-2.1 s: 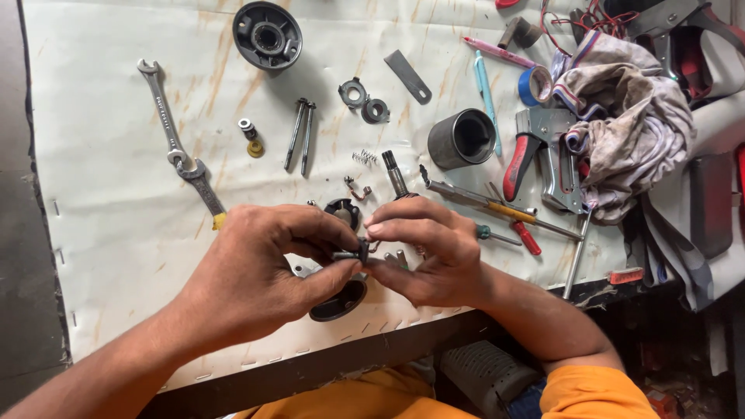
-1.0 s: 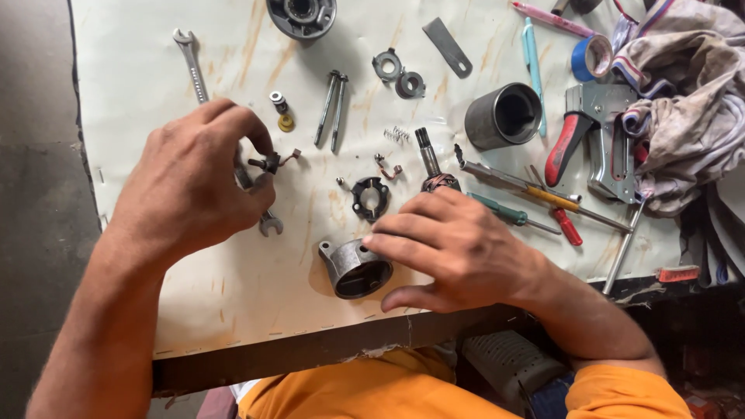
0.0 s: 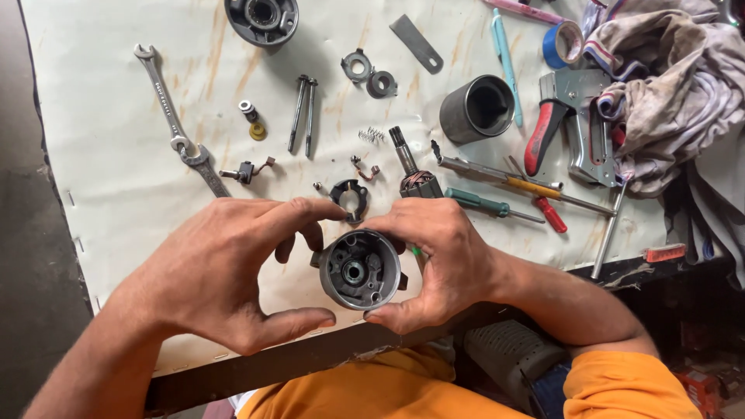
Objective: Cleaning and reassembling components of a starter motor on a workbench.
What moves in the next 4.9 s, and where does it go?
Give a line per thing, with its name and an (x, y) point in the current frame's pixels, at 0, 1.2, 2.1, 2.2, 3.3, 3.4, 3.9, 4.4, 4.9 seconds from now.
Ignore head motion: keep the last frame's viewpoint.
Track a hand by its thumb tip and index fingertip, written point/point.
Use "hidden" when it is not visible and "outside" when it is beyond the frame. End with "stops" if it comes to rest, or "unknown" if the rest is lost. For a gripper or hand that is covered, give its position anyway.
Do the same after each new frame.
round metal motor end housing: (360, 270) (348, 263) (379, 240) (370, 274) (397, 262) (380, 274) (354, 278) (347, 307) (368, 280)
left hand: (326, 318)/(345, 210) (326, 309)/(340, 252) (252, 323)/(232, 301) (252, 320)/(232, 298) (242, 320)/(222, 305) (238, 321)/(217, 305) (359, 322)/(344, 298) (351, 331)/(353, 307) (341, 340)/(340, 327)
right hand: (378, 315)/(363, 233) (349, 309)/(343, 225) (411, 264)/(391, 165) (382, 298)/(381, 198) (445, 236)/(379, 239) (428, 246)/(361, 256) (403, 268)/(341, 261) (397, 310)/(354, 260) (411, 280)/(365, 256)

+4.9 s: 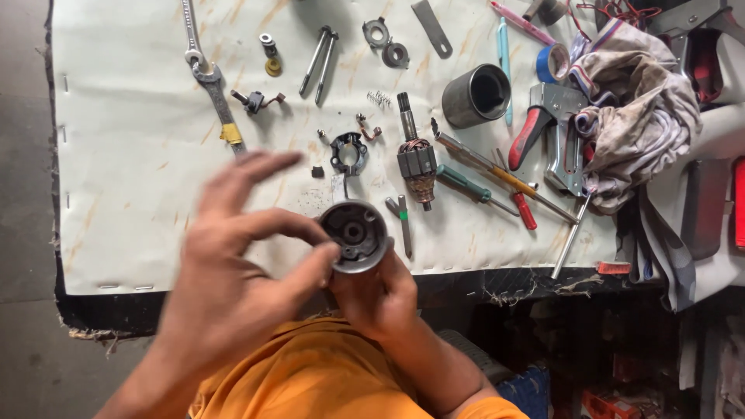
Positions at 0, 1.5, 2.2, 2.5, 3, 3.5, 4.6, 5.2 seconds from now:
round metal motor end housing: (352, 236) (390, 224) (403, 265) (390, 321) (365, 307) (339, 297) (312, 319) (340, 285)
red-handled screwdriver: (520, 204) (520, 204) (520, 204) (520, 204) (520, 204) (520, 204) (483, 215) (608, 317)
left hand: (326, 264)/(327, 252) (256, 232)/(251, 233) (354, 317)/(306, 228) (397, 379)/(380, 237) (346, 353)/(386, 264) (343, 347)/(370, 264) (320, 325)/(322, 292) (353, 323)/(350, 253)
right hand: (393, 241)/(351, 217) (358, 254)/(382, 211) (445, 265)/(381, 258) (442, 321)/(375, 282) (502, 215)/(525, 199) (494, 213)/(511, 214) (490, 228)/(506, 223) (679, 328)/(649, 304)

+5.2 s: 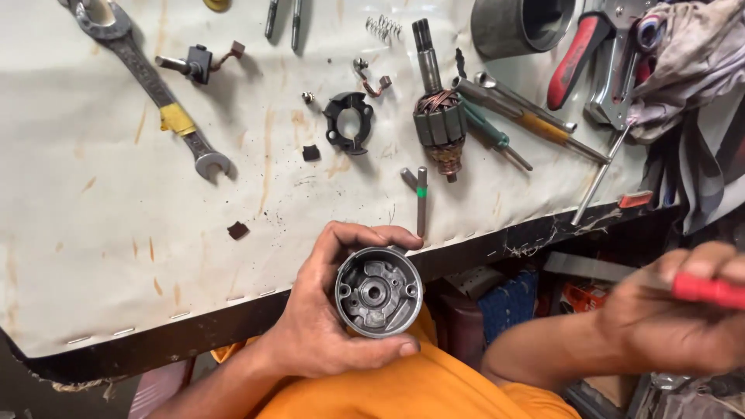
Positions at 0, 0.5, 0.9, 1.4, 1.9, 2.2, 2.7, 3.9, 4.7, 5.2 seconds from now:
red-handled screwdriver: (681, 285) (448, 309) (498, 308) (477, 325) (447, 337) (464, 341) (464, 342) (451, 339) (496, 344) (483, 341)
left hand: (407, 347)/(382, 241) (413, 348)/(387, 246) (412, 347)/(385, 244) (414, 339)/(383, 239) (413, 330)/(380, 237) (412, 333)/(380, 235) (412, 333)/(381, 236) (417, 331)/(383, 234) (417, 340)/(389, 239) (419, 341)/(391, 246)
right hand: outside/(741, 277) (478, 355)/(512, 308) (574, 357)/(577, 296) (549, 388)/(551, 331) (468, 369)/(484, 355) (508, 390)/(532, 359) (481, 362)/(492, 349) (478, 380)/(475, 358) (492, 348)/(503, 334) (498, 359)/(492, 335)

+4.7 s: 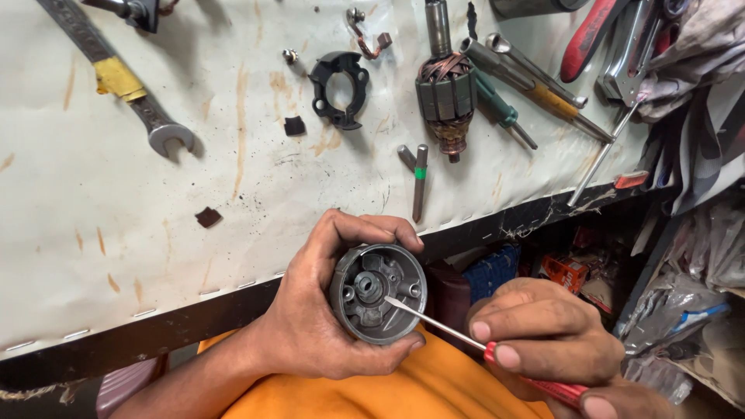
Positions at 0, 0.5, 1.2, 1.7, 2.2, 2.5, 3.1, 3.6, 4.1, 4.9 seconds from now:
red-handled screwdriver: (495, 353) (485, 352) (466, 358) (470, 337) (461, 347) (503, 307) (428, 196) (429, 195) (421, 203) (490, 174)
right hand: (491, 357)/(506, 345) (501, 373)/(496, 348) (482, 376)/(474, 360) (528, 385)/(577, 371) (465, 362)/(510, 372) (523, 337)/(568, 297) (473, 164)/(445, 127) (465, 153)/(438, 126) (443, 147)/(411, 127) (569, 110)/(529, 99)

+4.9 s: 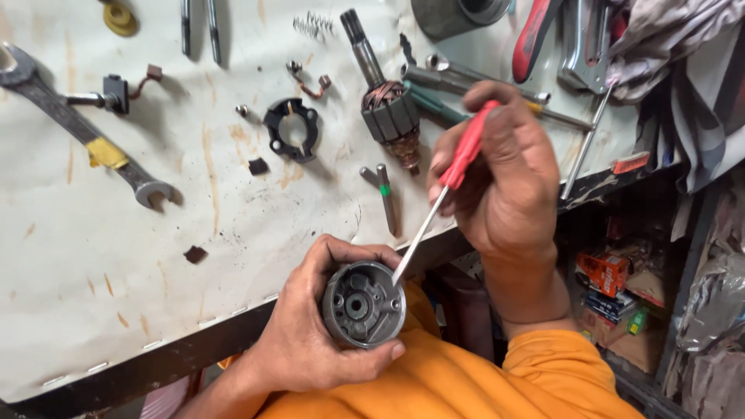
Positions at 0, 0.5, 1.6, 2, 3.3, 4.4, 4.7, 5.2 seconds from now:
red-handled screwdriver: (451, 183) (466, 165) (421, 231) (421, 231) (439, 272) (437, 326) (443, 316) (445, 272)
right hand: (508, 112)/(474, 107) (534, 159)/(538, 142) (466, 206)/(455, 179) (468, 201)/(449, 179) (504, 276)/(492, 239) (478, 374)/(502, 336) (472, 345)/(512, 311) (507, 268)/(494, 236)

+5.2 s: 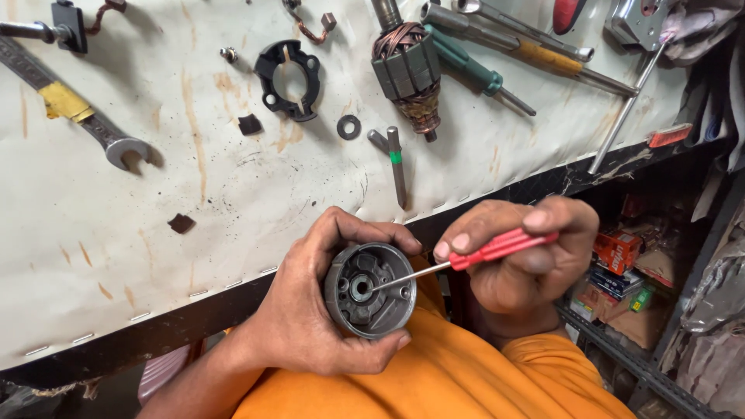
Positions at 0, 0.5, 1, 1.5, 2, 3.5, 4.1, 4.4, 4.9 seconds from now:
red-handled screwdriver: (466, 260) (434, 216) (474, 289) (466, 292) (468, 254) (454, 226) (482, 271) (477, 298) (476, 323)
right hand: (539, 260)/(525, 221) (477, 174)/(450, 157) (536, 333)/(569, 290) (469, 314)/(554, 283) (545, 258)/(535, 215) (513, 187)/(493, 171) (552, 275)/(556, 236) (550, 315)/(565, 286) (515, 343)/(558, 336)

